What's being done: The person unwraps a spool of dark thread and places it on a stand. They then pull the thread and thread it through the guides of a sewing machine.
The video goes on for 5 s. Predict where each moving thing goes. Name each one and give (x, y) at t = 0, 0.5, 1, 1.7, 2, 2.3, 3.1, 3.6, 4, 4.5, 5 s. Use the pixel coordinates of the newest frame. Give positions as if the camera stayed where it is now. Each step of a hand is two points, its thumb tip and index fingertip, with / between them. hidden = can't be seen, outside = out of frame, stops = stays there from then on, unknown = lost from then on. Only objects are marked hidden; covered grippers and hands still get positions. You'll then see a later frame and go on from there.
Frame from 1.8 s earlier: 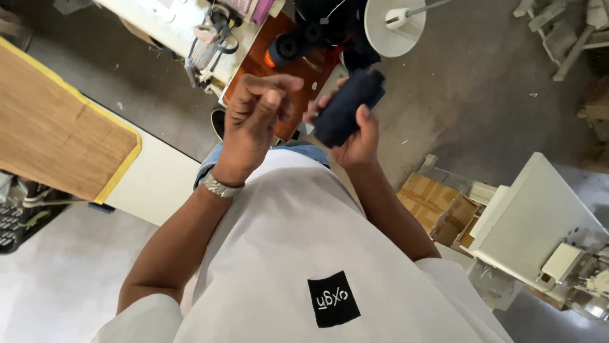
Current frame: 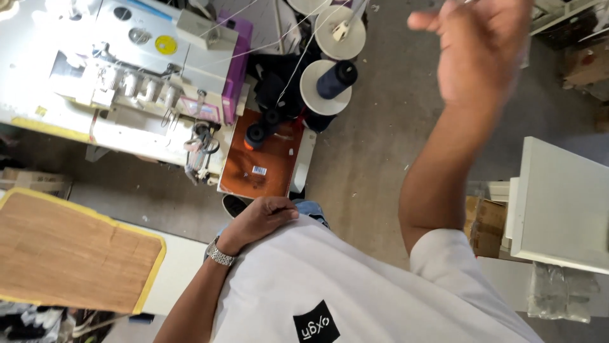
white thread strand: hidden (387, 83) (361, 147) (385, 133) (362, 147) (347, 157) (338, 130) (336, 128) (342, 130) (321, 120) (322, 116)
left hand: (298, 212)/(294, 221) (280, 218)/(279, 224) (296, 197)/(296, 202) (304, 95)/(312, 91) (347, 147)/(332, 122) (348, 185)/(355, 178) (318, 197)/(320, 193) (300, 197)/(303, 193) (310, 193)/(313, 191) (317, 154)/(317, 148) (306, 156)/(308, 157)
right hand: (452, 6)/outside (436, 105)/(421, 108) (384, 176)/(369, 179) (416, 137)/(405, 139) (380, 173)/(368, 173) (347, 190)/(335, 192) unknown

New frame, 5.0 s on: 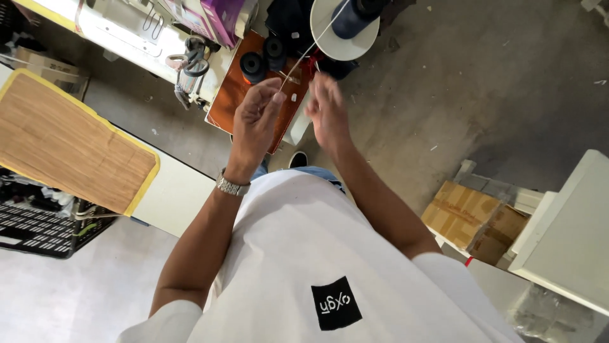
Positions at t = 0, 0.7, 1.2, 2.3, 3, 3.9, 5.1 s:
white thread strand: (309, 50) (309, 39) (341, 35) (313, 71) (278, 119) (319, 99) (308, 34)
left hand: (279, 97)/(282, 100) (278, 86)/(285, 88) (327, 56)/(330, 62) (297, 90)/(297, 98) (239, 147)/(244, 156) (306, 111)/(310, 108) (307, 50)/(306, 52)
right hand: (320, 81)/(319, 74) (310, 104)/(300, 106) (318, 100)/(316, 107) (334, 64)/(321, 43) (325, 89)/(330, 91) (339, 96)/(337, 95) (337, 38)/(331, 38)

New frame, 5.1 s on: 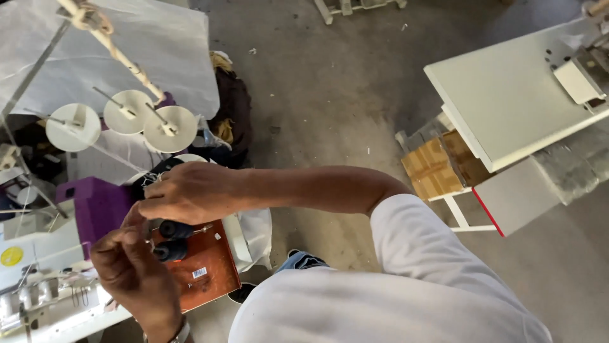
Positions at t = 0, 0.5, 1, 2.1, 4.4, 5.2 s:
navy thread spool: (175, 229) (175, 229) (175, 229) (175, 229) (175, 229) (190, 230)
white thread strand: (128, 225) (137, 212) (146, 198) hidden hidden hidden
white thread strand: hidden hidden hidden (173, 236) hidden (141, 264)
left hand: (127, 235)/(131, 236) (145, 306)/(105, 298) outside (197, 283)/(208, 286) (85, 277)/(79, 315) (155, 315)/(140, 309)
right hand: (157, 205)/(151, 210) (150, 202)/(136, 204) (147, 171)/(161, 174) (129, 130)/(122, 142) (247, 57)/(239, 48) (200, 230)/(186, 211)

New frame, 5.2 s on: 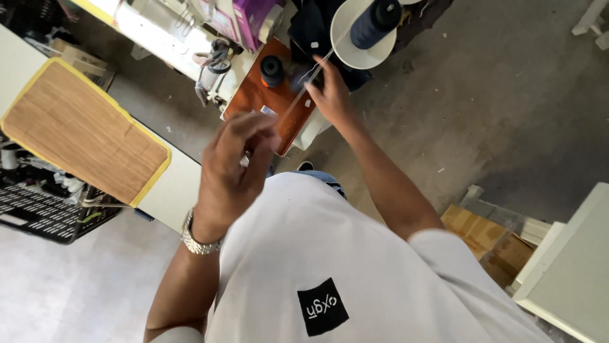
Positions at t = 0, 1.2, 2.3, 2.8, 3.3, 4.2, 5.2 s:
navy thread spool: (304, 76) (399, 102) (387, 112) (387, 109) (389, 103) (443, 100) outside
white thread strand: (309, 81) (365, 56) (368, 73) (362, 83) (364, 82) (386, 68) (402, 35)
left hand: (270, 135)/(272, 119) (345, 130)/(358, 108) (352, 122)/(355, 121) (352, 134)/(356, 123) (351, 120)/(356, 124) (350, 117)/(345, 120) (375, 140)/(386, 140)
right hand: (306, 84)/(317, 56) (418, 122)/(401, 79) (417, 112)/(383, 89) (419, 115)/(400, 80) (421, 106)/(397, 74) (487, 103)/(443, 63) outside

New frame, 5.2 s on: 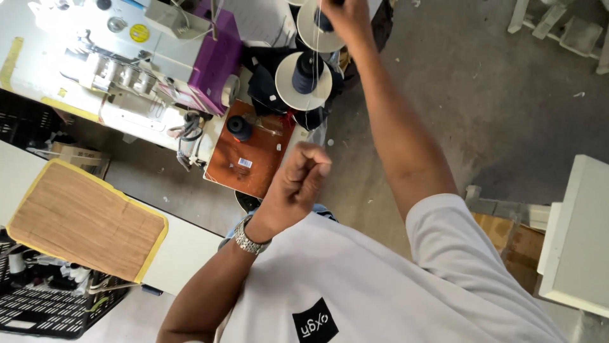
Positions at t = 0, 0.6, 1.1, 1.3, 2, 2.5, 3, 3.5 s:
navy thread spool: (328, 14) (325, 26) stops
white thread strand: (315, 81) (349, 103) (321, 137) (321, 122) (329, 91) (328, 73) (333, 87) (353, 81)
left hand: (321, 167)/(329, 165) (337, 201)/(342, 195) (314, 174)/(331, 178) (289, 157)/(297, 161) (323, 109)/(335, 108) (311, 92)/(326, 85) (329, 112)/(321, 88) (310, 157)/(303, 134)
right hand: outside (326, 70)/(324, 45) (339, 109)/(336, 119) (344, 105)/(340, 99) (336, 100)/(330, 99) (340, 92)/(336, 86) (349, 85)/(350, 97) (366, 74)/(368, 87)

